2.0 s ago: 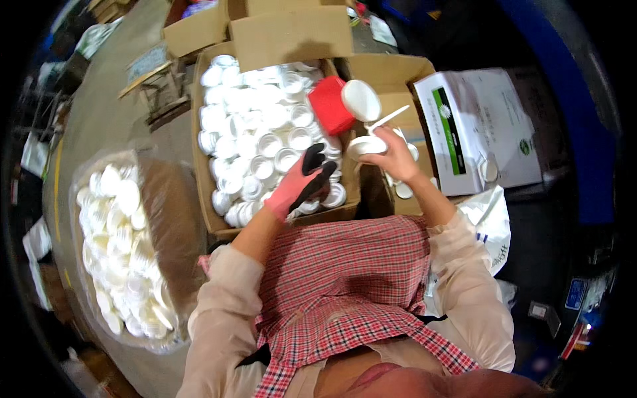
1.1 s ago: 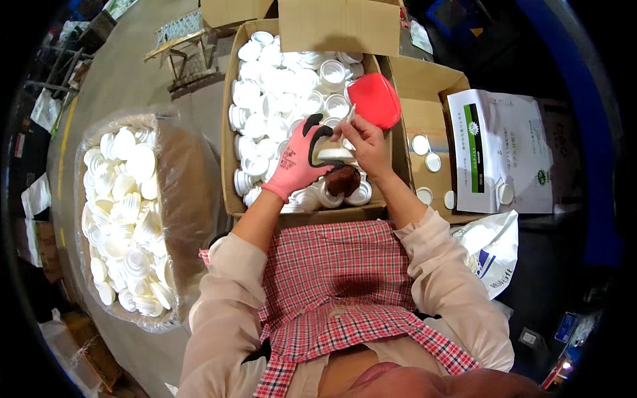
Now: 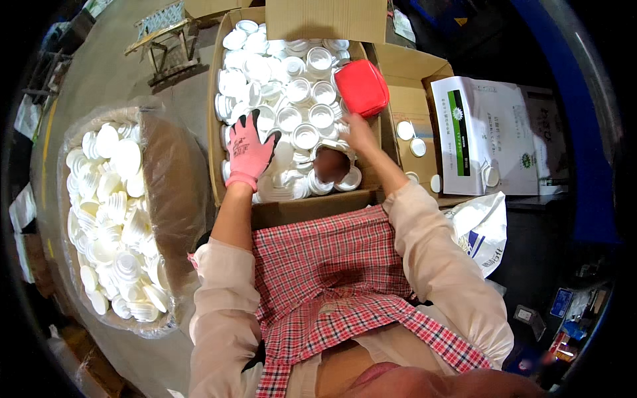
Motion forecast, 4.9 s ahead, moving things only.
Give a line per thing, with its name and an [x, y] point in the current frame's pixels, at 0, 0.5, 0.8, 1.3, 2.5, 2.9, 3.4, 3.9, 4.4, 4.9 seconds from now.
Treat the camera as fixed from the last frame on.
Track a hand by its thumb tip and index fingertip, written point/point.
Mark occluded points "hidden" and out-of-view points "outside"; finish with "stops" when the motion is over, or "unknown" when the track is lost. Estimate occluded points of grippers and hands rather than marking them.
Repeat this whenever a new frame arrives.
white plastic sprue stick: [343, 125] [341, 139] [340, 148] hidden hidden hidden hidden hidden hidden hidden
white plastic lid: hidden hidden hidden [488, 172] [415, 185] [355, 128] [315, 130] [321, 134] hidden hidden
white plastic lid: hidden hidden hidden [502, 164] hidden [386, 150] [345, 183] hidden hidden hidden
white plastic sprue stick: hidden hidden hidden hidden [402, 169] [384, 103] [361, 152] [360, 125] [321, 145] [301, 156]
left hand: [272, 133]/[252, 116] [323, 154]/[304, 107] [316, 141]/[318, 128] [304, 156]/[301, 122] [324, 186]/[331, 160] [358, 149]/[347, 106] [322, 132]/[314, 109] [322, 144]/[315, 115] [276, 144]/[259, 119] [282, 142]/[267, 122]
right hand: [340, 133]/[341, 121] [325, 142]/[327, 149] [321, 169]/[322, 164] [475, 245]/[481, 227] [405, 174]/[407, 173] [374, 120]/[368, 119] [330, 157]/[320, 141] [340, 103]/[337, 121] [309, 162]/[312, 160] [303, 160]/[310, 163]

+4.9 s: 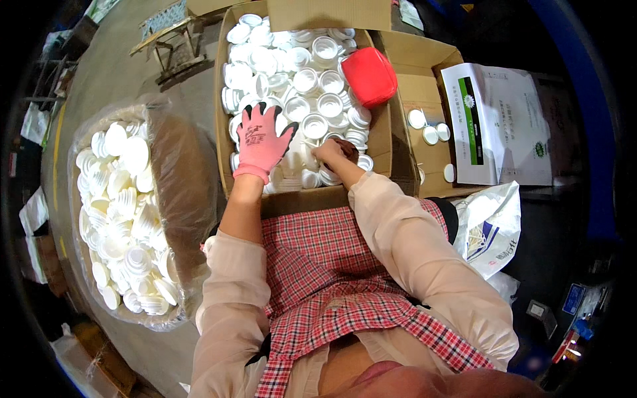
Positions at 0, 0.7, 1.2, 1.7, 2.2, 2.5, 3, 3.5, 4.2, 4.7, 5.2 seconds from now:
white plastic lid: [417, 118] [417, 118] [417, 118] [419, 118] [320, 144] hidden hidden hidden hidden hidden hidden
white plastic lid: [430, 134] [430, 134] [430, 134] [430, 128] [330, 116] [330, 116] hidden hidden hidden hidden hidden
white plastic lid: [420, 173] [420, 173] [420, 173] [420, 173] [420, 173] [411, 168] [384, 151] hidden hidden hidden hidden
white plastic lid: [449, 173] [449, 173] [449, 173] [449, 173] [449, 173] [449, 173] [449, 173] [449, 173] [444, 174] [437, 111] [342, 160]
white plastic lid: [443, 131] [443, 131] [443, 131] [443, 131] [443, 131] [443, 131] [443, 131] [443, 131] [443, 131] [436, 89] [344, 129]
left hand: [290, 130]/[275, 110] [322, 158]/[320, 137] [318, 169]/[319, 146] [325, 169]/[326, 144] [315, 148]/[311, 125] [320, 159]/[319, 137] [394, 170]/[371, 118] [330, 171]/[333, 125] [320, 159]/[326, 135] [310, 135]/[310, 114] [298, 113]/[291, 105]
right hand: [313, 150]/[321, 153] [495, 223]/[501, 206] [406, 139]/[415, 126] [418, 131]/[421, 131] [402, 165]/[414, 157] [409, 173]/[410, 171] [401, 124]/[400, 119] [510, 227]/[512, 222] [438, 181]/[447, 167] [431, 127]/[435, 103] [391, 169]/[389, 148]

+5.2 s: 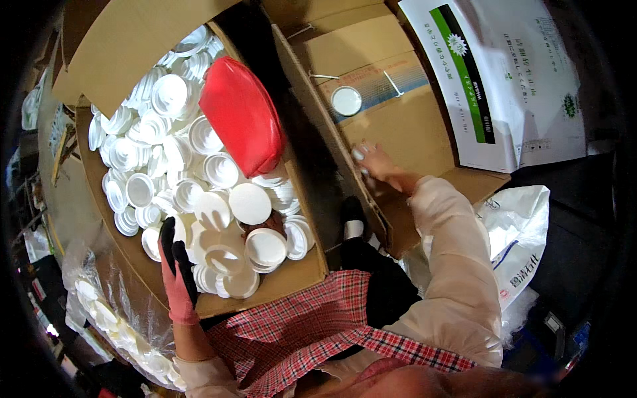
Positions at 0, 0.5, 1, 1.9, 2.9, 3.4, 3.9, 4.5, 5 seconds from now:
brown cloth: [271, 224] [271, 224] [271, 224] [271, 224] hidden hidden [257, 227] [184, 342] [218, 280]
white plastic lid: [358, 156] [366, 68] hidden hidden hidden hidden hidden hidden hidden
white plastic lid: [346, 100] [374, 69] hidden hidden hidden hidden hidden hidden hidden
white plastic lid: hidden hidden hidden hidden [209, 287] [143, 319] [162, 302] [194, 284] hidden
left hand: [170, 255]/[166, 228] [178, 256]/[172, 232] [176, 251]/[167, 229] [200, 249]/[182, 218] [214, 301]/[185, 282] [148, 332]/[125, 297] [180, 315]/[146, 280] [223, 297]/[210, 285] [190, 254]/[179, 245]
right hand: [363, 169]/[353, 142] [350, 89]/[364, 58] [381, 84]/[387, 77] [311, 55]/[313, 51] [222, 288]/[210, 253] [284, 200]/[292, 192] [251, 218]/[254, 195] [208, 338]/[189, 344] [213, 275]/[201, 251]

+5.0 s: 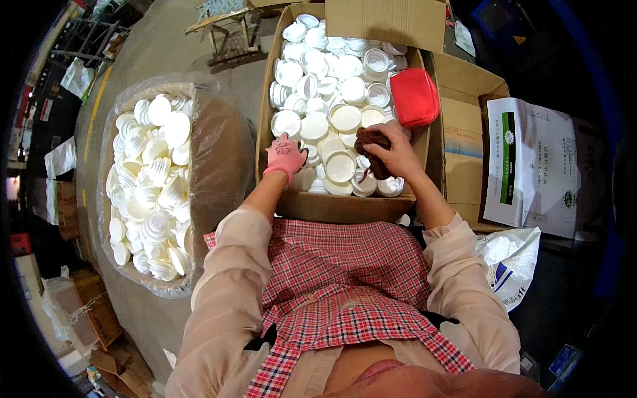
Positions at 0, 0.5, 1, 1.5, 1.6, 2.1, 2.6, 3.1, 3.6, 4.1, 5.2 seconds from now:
brown cloth: [372, 149] [368, 148] [340, 162] [362, 159] [364, 177] [350, 165] [336, 164] [388, 148] [337, 173] [333, 166] [337, 155]
white plastic lid: hidden [341, 151] [341, 126] [316, 138] hidden hidden hidden hidden hidden hidden hidden
white plastic lid: hidden hidden hidden hidden hidden [326, 150] [323, 135] [304, 151] hidden hidden hidden
white plastic lid: hidden hidden hidden hidden hidden hidden hidden hidden hidden [344, 146] [313, 128]
left hand: [306, 149]/[295, 141] [345, 165]/[342, 139] [315, 119]/[348, 123] [307, 120]/[319, 119] [296, 133]/[299, 131] [324, 140]/[332, 124] [309, 122]/[335, 117] [293, 130]/[299, 124] [330, 139]/[336, 119] [319, 129]/[343, 136] [321, 138]/[310, 110]
right hand: [368, 147]/[369, 131] [364, 156]/[364, 132] [335, 175]/[340, 142] [358, 148]/[367, 140] [352, 168]/[361, 155] [346, 145]/[354, 145] [331, 174]/[336, 156] [381, 137]/[387, 121] [340, 176]/[327, 157] [327, 175]/[330, 163] [336, 148]/[335, 130]

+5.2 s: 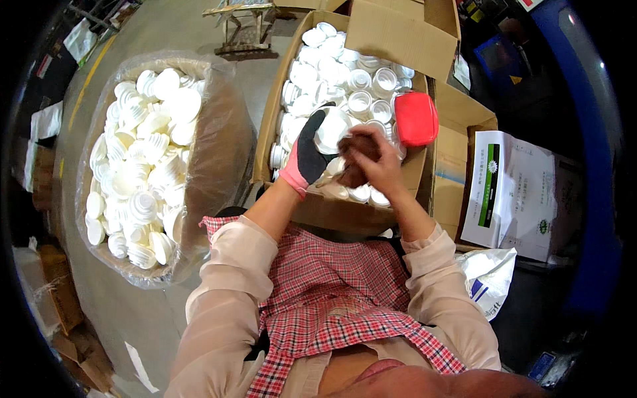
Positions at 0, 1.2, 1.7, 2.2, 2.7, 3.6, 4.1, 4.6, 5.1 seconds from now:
brown cloth: [357, 157] [370, 147] [366, 160] [344, 168] [359, 169] [381, 171] [386, 173] [349, 169] [369, 184]
white plastic lid: hidden hidden [345, 132] [352, 146] hidden hidden hidden hidden hidden
left hand: [338, 140]/[331, 113] [315, 126]/[306, 116] [346, 133]/[348, 108] [354, 161]/[360, 147] [308, 120]/[302, 111] [367, 141]/[352, 116] [356, 125]/[359, 109] [336, 116]/[362, 124] [321, 119]/[318, 104]
right hand: [353, 152]/[354, 135] [363, 139]/[367, 127] [364, 143]/[371, 135] [340, 158]/[349, 151] [365, 162]/[358, 137] [379, 152]/[376, 132] [387, 143]/[382, 137] [345, 165]/[354, 157] [359, 168]/[351, 154]

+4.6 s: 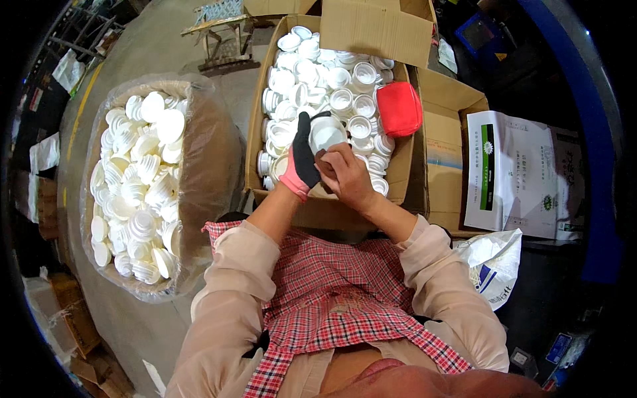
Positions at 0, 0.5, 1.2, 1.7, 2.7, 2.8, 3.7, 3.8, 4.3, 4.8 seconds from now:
brown cloth: [327, 167] [357, 180] [339, 154] [345, 149] [347, 158] [351, 139] [343, 181] [355, 174] [336, 176] [355, 135]
white plastic lid: hidden hidden [302, 125] [332, 159] [322, 134] [318, 137] [296, 146] hidden hidden hidden
left hand: [309, 117]/[336, 121] [296, 122]/[292, 108] [295, 118]/[307, 105] [332, 144]/[340, 138] [335, 142]/[333, 116] [312, 124]/[323, 110] [285, 123]/[287, 119] [293, 122]/[286, 118] [304, 125]/[332, 126] [325, 137]/[332, 130]
right hand: [324, 164]/[330, 155] [346, 165]/[337, 152] [338, 150]/[337, 132] [337, 131]/[346, 125] [339, 136]/[346, 126] [345, 125]/[351, 119] [331, 167]/[336, 163] [342, 158]/[349, 153] [325, 168]/[332, 162] [356, 123]/[364, 121]

